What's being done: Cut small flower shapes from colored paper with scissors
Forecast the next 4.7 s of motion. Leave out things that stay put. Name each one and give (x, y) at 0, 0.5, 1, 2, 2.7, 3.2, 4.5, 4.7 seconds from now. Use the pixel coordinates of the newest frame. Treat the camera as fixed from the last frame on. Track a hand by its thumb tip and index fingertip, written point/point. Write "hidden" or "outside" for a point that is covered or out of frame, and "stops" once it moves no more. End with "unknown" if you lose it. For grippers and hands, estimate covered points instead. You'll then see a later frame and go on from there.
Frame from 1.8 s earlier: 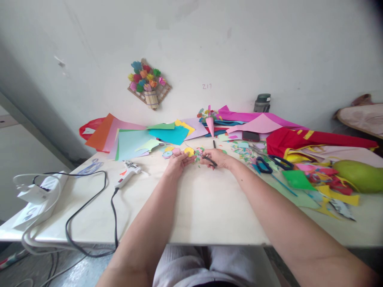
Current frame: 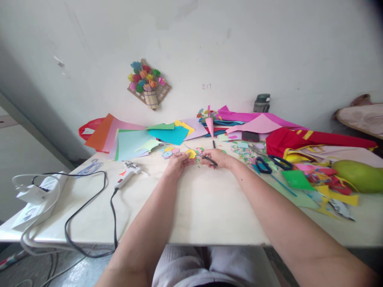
left hand: (190, 154)/(189, 155) (192, 154)/(187, 157) (194, 156)/(190, 157) (198, 159)/(195, 161) (192, 152)/(189, 156) (190, 152)/(184, 156) (190, 153)/(188, 155) (190, 153)/(188, 155)
right hand: (198, 163)/(202, 160) (198, 163)/(203, 160) (200, 159)/(204, 154) (202, 154)/(201, 148) (196, 158)/(202, 153) (198, 162)/(203, 161) stops

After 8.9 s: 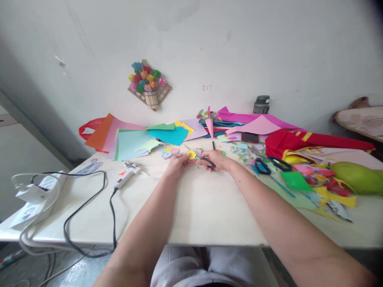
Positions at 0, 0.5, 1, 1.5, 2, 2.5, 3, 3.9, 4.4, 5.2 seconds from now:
small yellow paper piece: (191, 155) (192, 155) (198, 162) (194, 154) (188, 150) stops
left hand: (191, 155)/(189, 157) (193, 157)/(190, 158) (200, 162)/(196, 165) (195, 157)/(191, 159) (190, 152)/(185, 155) stops
right hand: (196, 165)/(201, 163) (198, 161)/(202, 157) (199, 158)/(199, 149) (199, 157)/(199, 150) (195, 162)/(200, 160) stops

